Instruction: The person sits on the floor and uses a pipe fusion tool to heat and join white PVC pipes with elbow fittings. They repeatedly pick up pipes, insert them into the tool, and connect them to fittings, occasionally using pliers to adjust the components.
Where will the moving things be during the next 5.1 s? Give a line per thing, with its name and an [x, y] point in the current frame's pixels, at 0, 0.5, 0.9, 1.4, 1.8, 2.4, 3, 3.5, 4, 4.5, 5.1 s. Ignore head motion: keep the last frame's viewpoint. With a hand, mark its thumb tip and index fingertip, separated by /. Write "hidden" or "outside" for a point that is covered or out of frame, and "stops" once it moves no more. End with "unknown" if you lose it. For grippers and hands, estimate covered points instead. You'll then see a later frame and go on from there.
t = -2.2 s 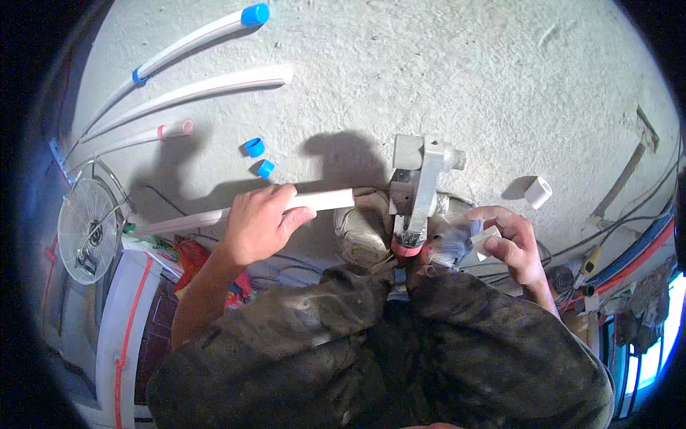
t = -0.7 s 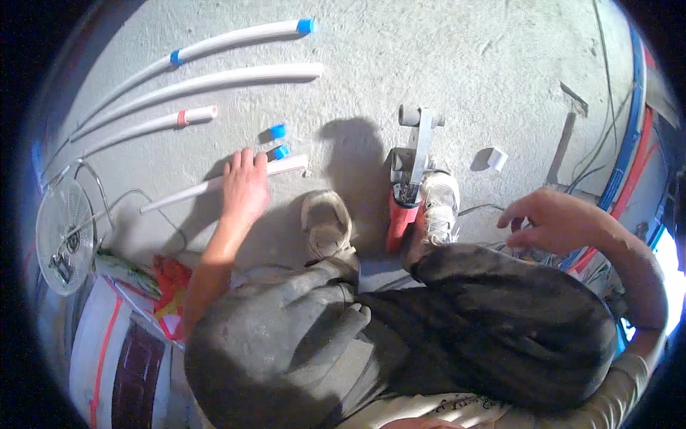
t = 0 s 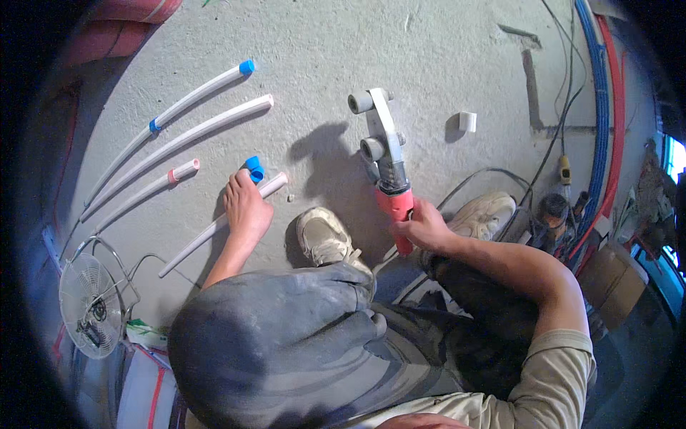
pipe fusion tool with red handle: [388, 172] [469, 140] [471, 179] [429, 146] [397, 132] [393, 119] [428, 145] [381, 107] [322, 115] [348, 142] [321, 143]
left hand: [254, 198]/[246, 175] [254, 193]/[241, 156] [262, 185]/[246, 146] [260, 167]/[253, 148] [309, 195]/[332, 108] [343, 196]/[343, 126] [295, 222]/[298, 210] [411, 220]/[398, 154] [354, 195]/[354, 184] [355, 199]/[343, 181] [353, 212]/[355, 189]
right hand: [391, 229]/[395, 220] [448, 242]/[443, 232] [447, 280]/[420, 250] [424, 234]/[420, 211] [411, 201]/[418, 175] [407, 189]/[416, 168] [419, 211]/[424, 180] [387, 180]/[397, 152] [477, 178]/[463, 109] [448, 218]/[399, 128] [465, 225]/[443, 199]

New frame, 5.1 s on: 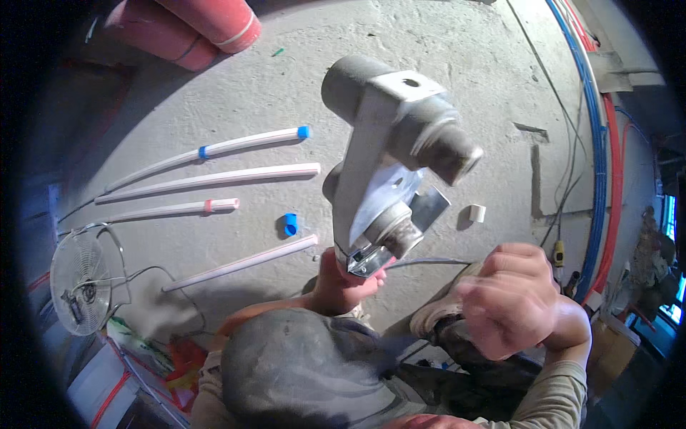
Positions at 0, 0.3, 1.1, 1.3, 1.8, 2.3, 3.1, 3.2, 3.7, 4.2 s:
pipe fusion tool with red handle: [367, 220] [349, 230] [350, 246] [353, 225] [346, 253] [380, 248] [368, 250] [384, 236] [402, 249] [418, 232]
left hand: [378, 279]/[384, 261] [370, 284]/[380, 267] [378, 310]/[389, 298] [380, 310]/[393, 298] [376, 318]/[384, 308] [384, 289]/[390, 282] [383, 284]/[382, 255] [385, 278]/[381, 248] [378, 278]/[367, 256] [416, 296]/[421, 274]
right hand: [470, 292]/[461, 273] [453, 337]/[435, 327] [403, 358]/[420, 343] [399, 343]/[411, 328] [391, 340]/[392, 326] [379, 332]/[385, 320] [373, 324]/[383, 313] [381, 321]/[392, 310] [452, 324]/[459, 312] [541, 311]/[550, 301]

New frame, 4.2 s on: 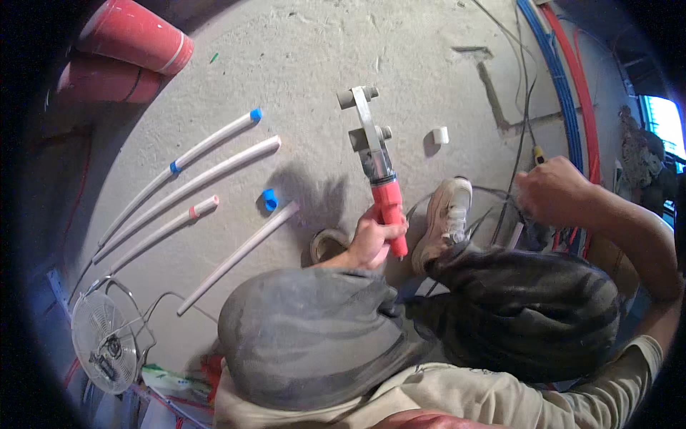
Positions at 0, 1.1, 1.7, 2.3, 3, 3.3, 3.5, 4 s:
white pipe with red stripe: [236, 257] [225, 263] [215, 265] [246, 219] [254, 212] [254, 208] [255, 206] [252, 219]
pipe fusion tool with red handle: [377, 169] [360, 186] stops
white pipe coupling: hidden [431, 150] [408, 154] [388, 158] [375, 159] [378, 165] [381, 165] [407, 140]
left hand: [398, 229]/[395, 208] [257, 243]/[250, 227] [345, 184]/[337, 174] [308, 209]/[290, 215] [317, 205]/[300, 210] [319, 203]/[302, 211] [318, 203]/[301, 210] [305, 220]/[289, 224]
right hand: [524, 199]/[529, 188] [414, 145]/[416, 155] [367, 163]/[351, 150] [390, 158]/[380, 157] [375, 162]/[368, 165] [381, 180]/[371, 170] [380, 180]/[382, 170] [411, 149]/[387, 149]

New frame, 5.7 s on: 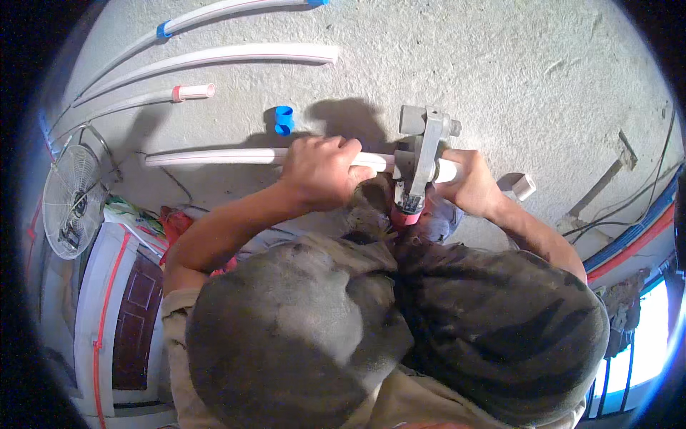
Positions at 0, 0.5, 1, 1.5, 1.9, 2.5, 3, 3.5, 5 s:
white pipe with red stripe: [273, 157] [274, 154] [276, 154] [275, 153] [270, 157] [260, 163] [266, 146] [276, 154] [275, 155]
white pipe coupling: [446, 171] [444, 169] [441, 172] [444, 173] [446, 173] [443, 151] [442, 152] [442, 164] [445, 173]
left hand: [367, 170]/[345, 160] [369, 171]/[348, 163] [370, 172]/[347, 162] [371, 172]/[354, 169] [381, 178]/[356, 165] [379, 168]/[352, 152] [357, 154]/[353, 145] [359, 164]/[356, 158] [366, 168]/[358, 156]

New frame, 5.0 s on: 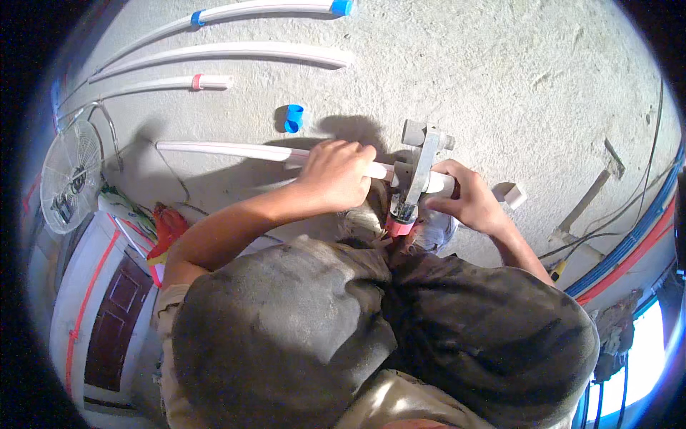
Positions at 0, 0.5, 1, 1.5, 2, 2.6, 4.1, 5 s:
white pipe with red stripe: [282, 154] [277, 153] [263, 171] [268, 162] [264, 171] [313, 175] [297, 181] [303, 181]
white pipe coupling: [441, 184] [440, 183] [445, 185] [448, 185] [480, 182] [495, 216] [481, 219] [527, 248]
left hand: [366, 176]/[359, 165] [370, 179]/[344, 166] [333, 184]/[311, 168] [352, 185]/[322, 164] [360, 201]/[327, 178] [420, 214]/[382, 188] [427, 224]/[401, 205] [460, 239]/[418, 190]
right hand: [430, 201]/[431, 174] [438, 189]/[433, 179] [446, 187]/[437, 177] [454, 176]/[443, 188] [478, 192]/[468, 184] [492, 238]/[484, 189] [456, 236]/[476, 191] [630, 233]/[564, 126]

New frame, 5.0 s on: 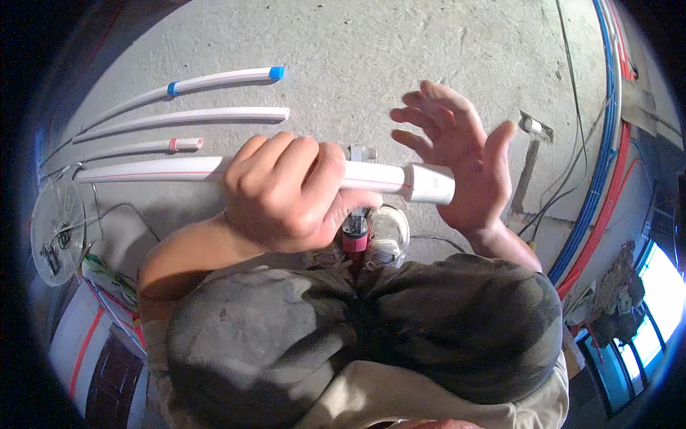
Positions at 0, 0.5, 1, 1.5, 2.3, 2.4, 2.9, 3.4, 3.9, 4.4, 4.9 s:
white pipe with red stripe: [252, 169] [245, 205] [244, 211] [246, 174] [59, 187] [159, 211] [218, 280] [215, 308] [182, 191] [247, 146] [284, 145]
white pipe coupling: [430, 183] [440, 238] [437, 236] [431, 209] [376, 241] [396, 248] [408, 266] [401, 280] [359, 251] [328, 267] [346, 268]
left hand: [373, 196]/[327, 163] [380, 240]/[340, 197] [374, 241]/[337, 199] [375, 213]/[339, 184] [52, 150]/[181, 196] [85, 199]/[213, 215] [136, 310]/[258, 276] [162, 337]/[279, 295] [277, 157]/[262, 217] [303, 142]/[284, 172] [370, 159]/[325, 194]
right hand: [520, 130]/[423, 90] [492, 174]/[395, 146] [465, 150]/[385, 162] [453, 129]/[389, 153] [429, 106]/[324, 135] [436, 118]/[343, 140] [435, 140]/[352, 165] [428, 153]/[347, 182] [378, 150]/[314, 182] [313, 280]/[327, 263] [327, 282]/[345, 269]

